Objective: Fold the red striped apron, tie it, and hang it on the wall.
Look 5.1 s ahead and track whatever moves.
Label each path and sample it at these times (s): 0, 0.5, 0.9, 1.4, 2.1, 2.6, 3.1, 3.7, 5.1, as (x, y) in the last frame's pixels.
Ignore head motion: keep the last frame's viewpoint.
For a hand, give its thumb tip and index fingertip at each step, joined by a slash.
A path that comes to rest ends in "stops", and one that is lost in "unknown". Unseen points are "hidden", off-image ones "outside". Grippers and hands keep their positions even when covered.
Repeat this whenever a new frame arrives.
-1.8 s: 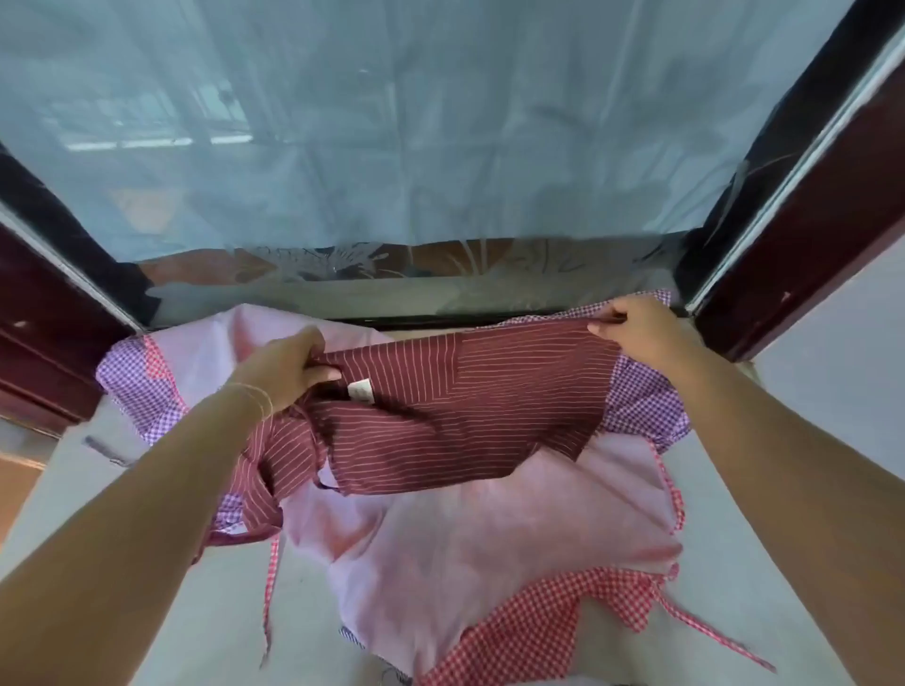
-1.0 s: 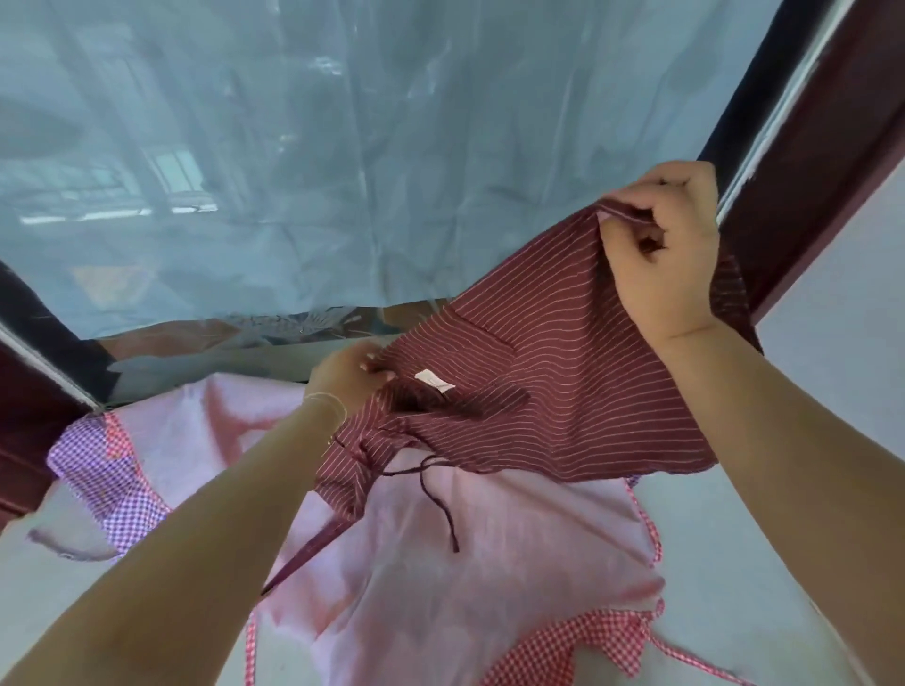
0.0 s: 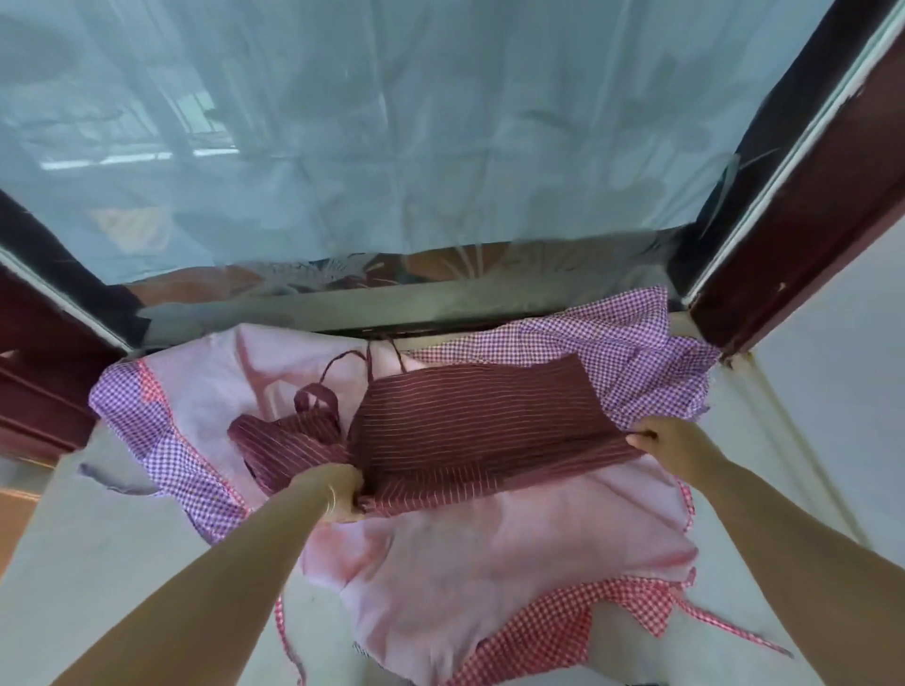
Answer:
red striped apron: (460, 429) (466, 466) (471, 468) (535, 454) (541, 446) (508, 449) (497, 453) stops
left hand: (360, 501)/(349, 500) (381, 437)/(350, 414) (371, 451)/(362, 440) (449, 465)/(432, 449) (309, 513)/(309, 511) (305, 515)/(324, 496) (238, 445)/(250, 406) (322, 535)/(327, 524) (321, 516)/(331, 507)
right hand: (631, 435)/(638, 447) (589, 414)/(610, 413) (588, 413)/(605, 419) (610, 387)/(620, 369) (455, 495)/(473, 457) (364, 505)/(364, 475) (356, 490)/(370, 503) (333, 493)/(360, 498) (348, 485)/(374, 485)

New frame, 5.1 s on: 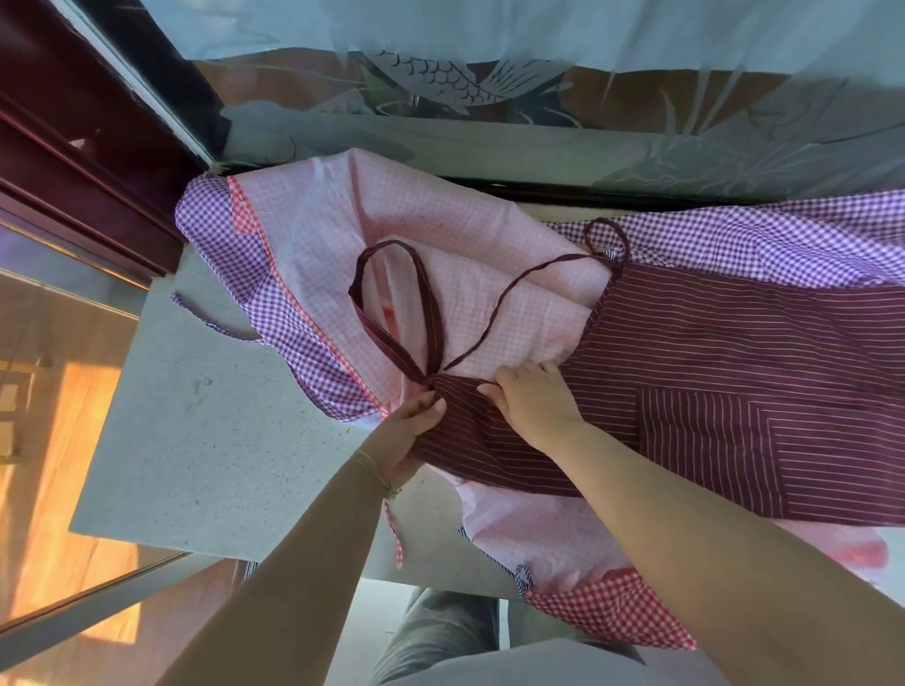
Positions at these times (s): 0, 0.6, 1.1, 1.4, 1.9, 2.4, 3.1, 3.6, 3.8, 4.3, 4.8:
red striped apron: (686, 396) (704, 397) (795, 377) (788, 389) (776, 398) (780, 398) (767, 394) (759, 389) (739, 386) (771, 430) (736, 453)
left hand: (450, 413)/(454, 401) (452, 420)/(424, 372) (775, 442)/(760, 365) (691, 417)/(705, 395) (672, 454)/(606, 399) (621, 334)/(636, 290) (642, 365)/(614, 363) (672, 416)/(659, 369) (657, 499)/(676, 438) (687, 475)/(674, 473) (640, 406)/(621, 394)
right hand: (481, 383)/(502, 385) (508, 414)/(530, 371) (785, 369)/(715, 384) (775, 413)/(762, 425) (826, 454)/(828, 459) (824, 451)/(821, 457) (787, 451)/(800, 406) (689, 497)/(697, 420) (698, 500)/(717, 426) (795, 487)/(773, 480) (774, 414)/(772, 409)

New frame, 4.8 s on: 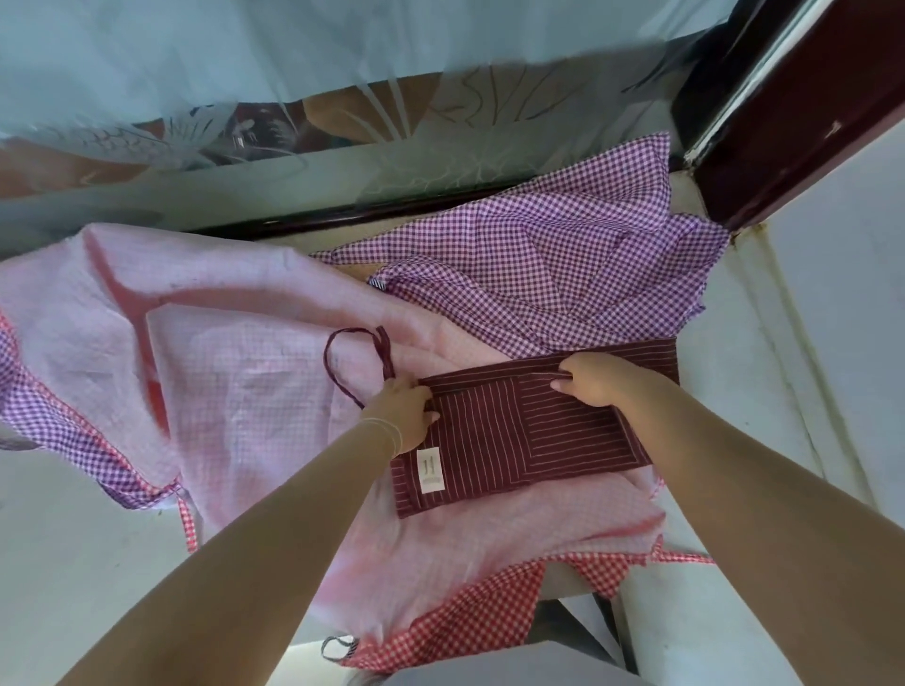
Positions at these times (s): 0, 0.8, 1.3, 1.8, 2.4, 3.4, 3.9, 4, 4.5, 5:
red striped apron: (530, 424) (533, 413) (537, 410) (537, 411) (551, 404) (447, 428) (458, 437) (455, 444) (440, 445) (438, 436)
left hand: (434, 406)/(424, 397) (502, 451)/(491, 402) (506, 446)/(489, 401) (480, 438)/(467, 394) (534, 460)/(532, 371) (387, 410)/(386, 402) (408, 422)/(382, 430) (406, 418)/(386, 406) (379, 393)/(383, 394) (439, 511)/(441, 459)
right hand: (550, 379)/(561, 372) (567, 371)/(567, 358) (560, 390)/(554, 358) (631, 400)/(663, 380) (628, 399)/(602, 372) (481, 427)/(472, 394) (494, 414)/(508, 397) (487, 423)/(494, 413) (496, 453)/(525, 414) (466, 509)/(451, 454)

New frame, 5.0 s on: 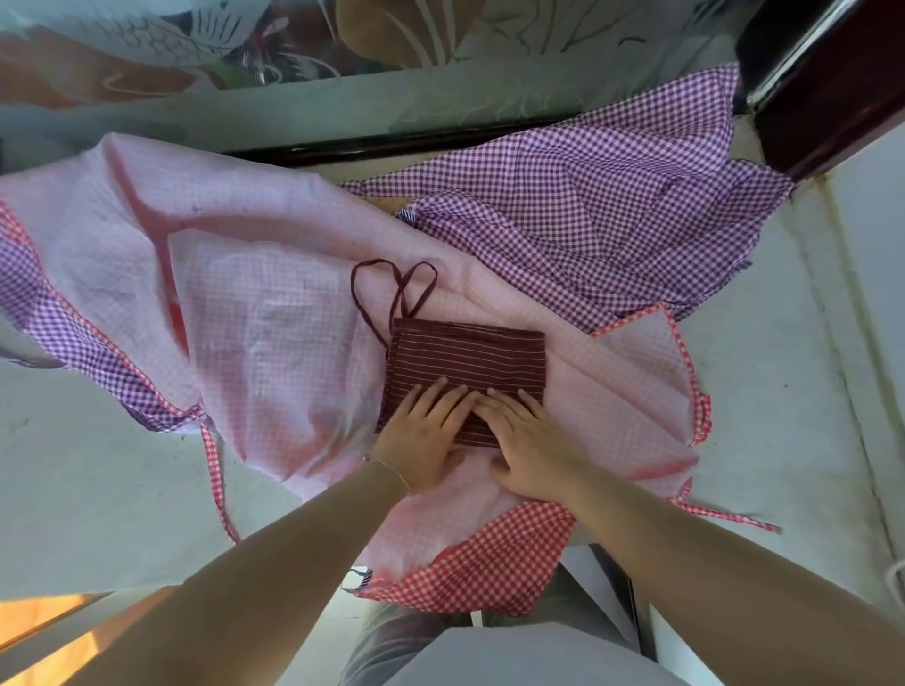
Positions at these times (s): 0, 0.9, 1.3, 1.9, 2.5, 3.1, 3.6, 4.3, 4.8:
red striped apron: (464, 379) (460, 356) (446, 353) (451, 432) (447, 431) (408, 403) (405, 402) (282, 333) (204, 296)
left hand: (462, 453)/(466, 402) (398, 333)/(398, 350) (390, 336)/(395, 353) (402, 408)/(401, 387) (460, 487)/(456, 443) (394, 399)/(392, 397) (380, 386)/(377, 406) (303, 363)/(270, 305) (136, 277)/(144, 252)
right hand: (489, 452)/(477, 398) (524, 333)/(532, 335) (456, 352)/(489, 323) (448, 421)/(473, 449) (504, 444)/(455, 426) (414, 398)/(430, 395) (387, 387)/(408, 389) (284, 371)/(299, 339) (226, 260)/(232, 244)

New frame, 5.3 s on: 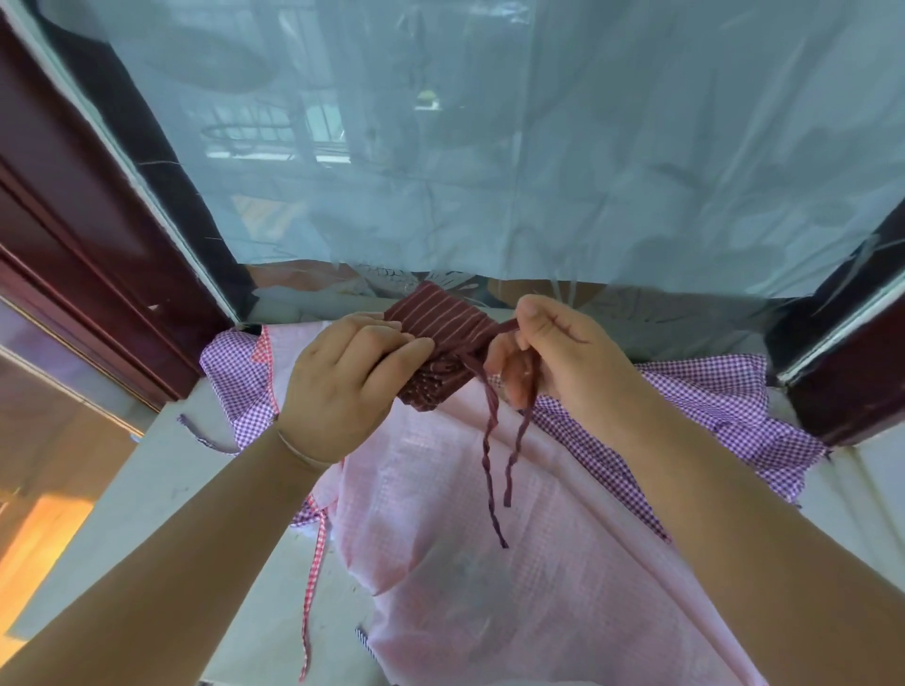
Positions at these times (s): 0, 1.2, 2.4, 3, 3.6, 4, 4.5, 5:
red striped apron: (441, 344) (505, 361) (490, 321) (517, 335) (492, 292) (490, 320) (488, 404) (498, 412)
left hand: (409, 341)/(420, 322) (480, 376)/(482, 344) (486, 329)/(494, 299) (495, 363)/(498, 300) (484, 309)/(478, 264) (467, 330)/(486, 289) (487, 394)/(494, 358) (504, 404)/(509, 356)
right hand: (515, 302)/(520, 344) (520, 251)/(554, 305) (503, 342)/(512, 350) (597, 250)/(599, 266) (511, 343)/(512, 368) (511, 340)/(514, 362) (498, 337)/(513, 346) (505, 324)/(518, 333)

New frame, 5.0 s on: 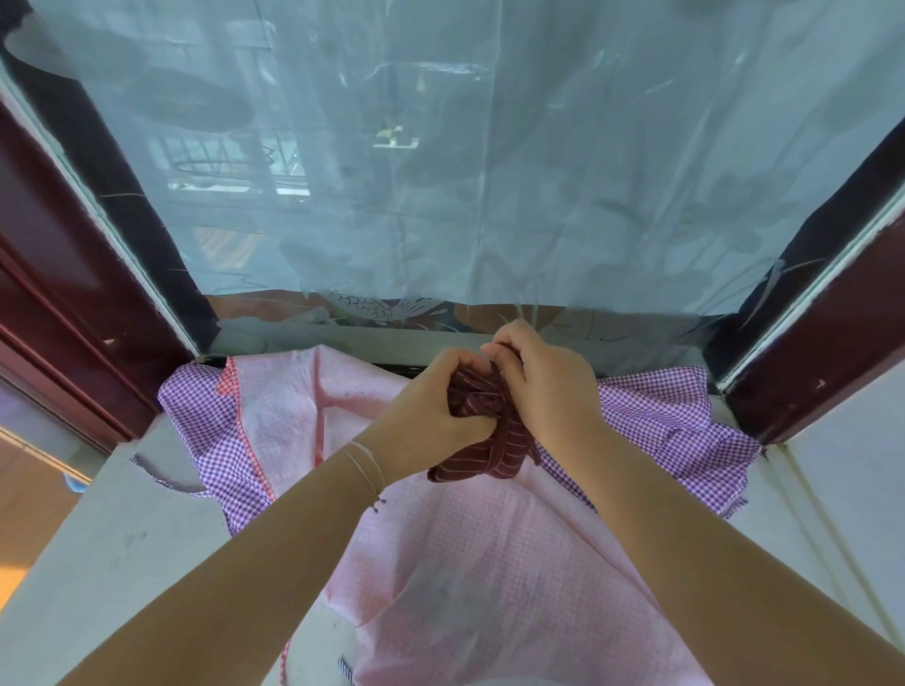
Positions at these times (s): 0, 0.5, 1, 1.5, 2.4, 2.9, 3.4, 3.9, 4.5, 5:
red striped apron: (484, 424) (481, 454) (479, 449) (477, 456) (476, 457) (495, 427) (497, 378) (527, 379) (493, 378) (489, 376)
left hand: (489, 416)/(492, 371) (491, 404)/(487, 412) (483, 377)/(505, 398) (484, 399)/(501, 401) (508, 390)/(507, 405) (488, 362)/(495, 374) (483, 365)/(492, 351) (511, 316)/(522, 304) (498, 313)/(510, 318) (490, 316)/(503, 318)
right hand: (485, 343)/(497, 350) (477, 367)/(487, 368) (467, 359)/(472, 359) (467, 359)/(488, 370) (485, 321)/(511, 375) (475, 356)/(517, 361) (518, 370)/(502, 332) (535, 280)/(507, 328) (525, 323)/(521, 334) (525, 320)/(521, 334)

